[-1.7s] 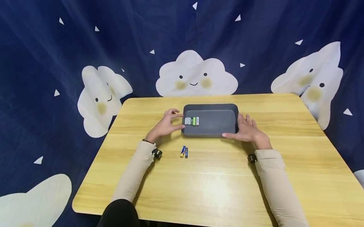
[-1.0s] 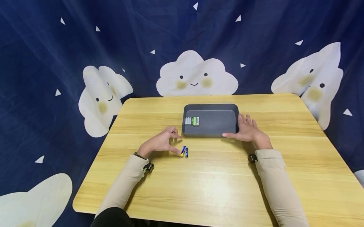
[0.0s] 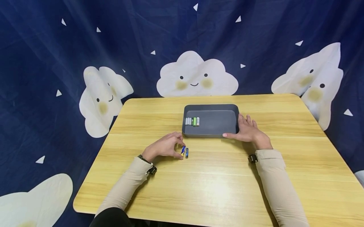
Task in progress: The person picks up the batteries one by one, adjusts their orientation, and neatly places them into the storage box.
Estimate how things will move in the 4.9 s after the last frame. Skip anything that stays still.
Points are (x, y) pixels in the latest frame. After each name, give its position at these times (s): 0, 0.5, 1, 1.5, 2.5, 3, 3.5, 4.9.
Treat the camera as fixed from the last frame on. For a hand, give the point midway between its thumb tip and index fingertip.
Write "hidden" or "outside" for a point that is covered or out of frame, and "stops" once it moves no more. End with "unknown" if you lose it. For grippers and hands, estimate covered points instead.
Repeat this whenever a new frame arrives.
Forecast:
blue and yellow battery: (183, 151) (182, 148) (181, 140) (183, 130) (191, 120) (196, 118) (200, 117) (200, 121)
left hand: (183, 154) (182, 151) (182, 142) (182, 132) (191, 122) (196, 118) (200, 118) (200, 122)

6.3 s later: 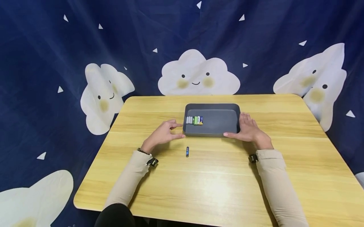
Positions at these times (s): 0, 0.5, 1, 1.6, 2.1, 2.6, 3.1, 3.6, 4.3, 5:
blue and black battery: (187, 152) (187, 152) (187, 152) (188, 151) (190, 141) (193, 129) (196, 121) (201, 117) (205, 119) (204, 120)
left hand: (183, 131) (184, 148) (186, 153) (188, 154) (190, 143) (193, 131) (197, 122) (201, 118) (204, 120) (204, 121)

